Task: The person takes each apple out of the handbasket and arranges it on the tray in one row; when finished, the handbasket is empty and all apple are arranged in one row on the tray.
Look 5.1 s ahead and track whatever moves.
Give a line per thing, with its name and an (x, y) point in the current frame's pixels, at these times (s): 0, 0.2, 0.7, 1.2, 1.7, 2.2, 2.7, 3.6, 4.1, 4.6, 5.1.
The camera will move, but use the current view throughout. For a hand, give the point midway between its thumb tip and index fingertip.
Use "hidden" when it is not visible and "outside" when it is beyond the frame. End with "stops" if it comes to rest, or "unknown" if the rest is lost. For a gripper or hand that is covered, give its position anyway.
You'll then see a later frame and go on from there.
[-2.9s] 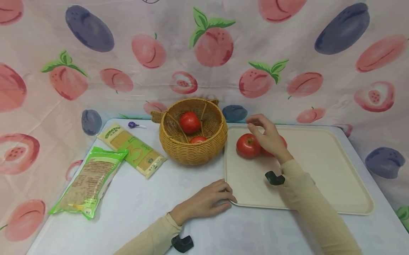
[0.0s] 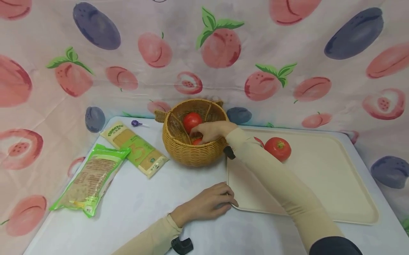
red apple: (198, 142) (198, 142) (197, 143) (195, 141) (192, 136) (194, 131) (198, 129) (208, 126) (216, 128) (224, 130) (230, 132)
right hand: (195, 142) (194, 145) (195, 147) (194, 146) (189, 139) (190, 131) (193, 126) (206, 122) (216, 122) (224, 123) (230, 126)

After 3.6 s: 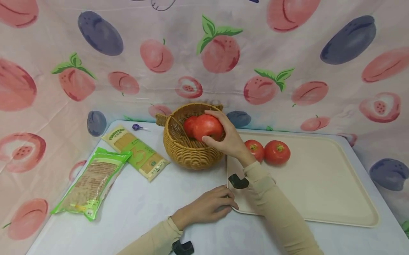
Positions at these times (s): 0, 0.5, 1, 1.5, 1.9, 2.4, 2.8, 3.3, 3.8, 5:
red apple: (208, 129) (216, 130) (223, 132) (228, 135) (233, 137) (240, 141) (251, 145) (263, 145) (272, 144) (289, 141)
right hand: (206, 125) (216, 124) (223, 126) (229, 128) (234, 132) (240, 137) (251, 140) (263, 140) (273, 138) (290, 133)

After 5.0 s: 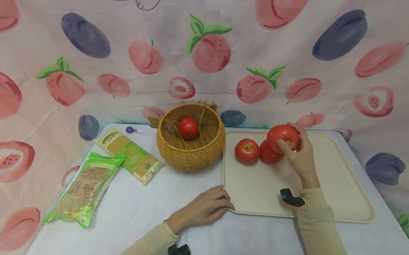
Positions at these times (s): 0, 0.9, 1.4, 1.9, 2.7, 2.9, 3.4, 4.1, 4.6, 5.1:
red apple: (283, 140) (295, 141) (298, 143) (300, 145) (299, 150) stops
right hand: (284, 132) (296, 132) (300, 134) (304, 136) (303, 141) (303, 141) (304, 141) (302, 137) (282, 138) (269, 136)

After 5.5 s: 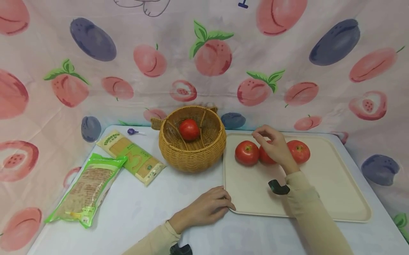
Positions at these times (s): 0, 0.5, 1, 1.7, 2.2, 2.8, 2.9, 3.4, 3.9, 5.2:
red apple: (189, 130) (189, 130) (189, 130) (189, 130) (189, 130) (189, 130) (189, 130) (190, 132) (193, 139) (193, 142)
right hand: (255, 135) (239, 136) (226, 137) (211, 132) (202, 131) (195, 133) (193, 132) (191, 131) (190, 134) (191, 141)

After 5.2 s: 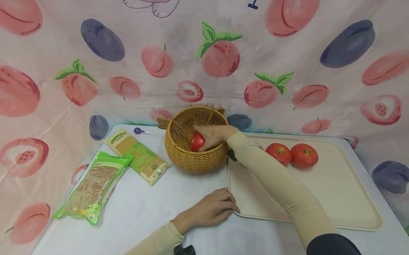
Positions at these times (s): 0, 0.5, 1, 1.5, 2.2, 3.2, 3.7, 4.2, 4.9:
red apple: (199, 142) (197, 138) (197, 132) (205, 127) (213, 123) (229, 126) (233, 128) (238, 132) (245, 137)
right hand: (197, 141) (195, 139) (192, 132) (202, 124) (214, 119) (229, 123) (234, 124) (237, 129) (246, 134)

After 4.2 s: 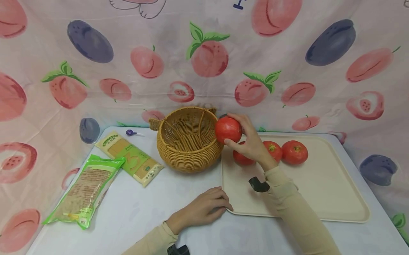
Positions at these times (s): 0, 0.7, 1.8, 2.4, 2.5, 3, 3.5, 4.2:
red apple: (228, 130) (235, 135) (250, 143) (260, 144) (262, 143) (271, 141) (283, 140) (296, 138)
right hand: (227, 128) (236, 132) (252, 140) (263, 140) (265, 140) (274, 137) (284, 135) (298, 136)

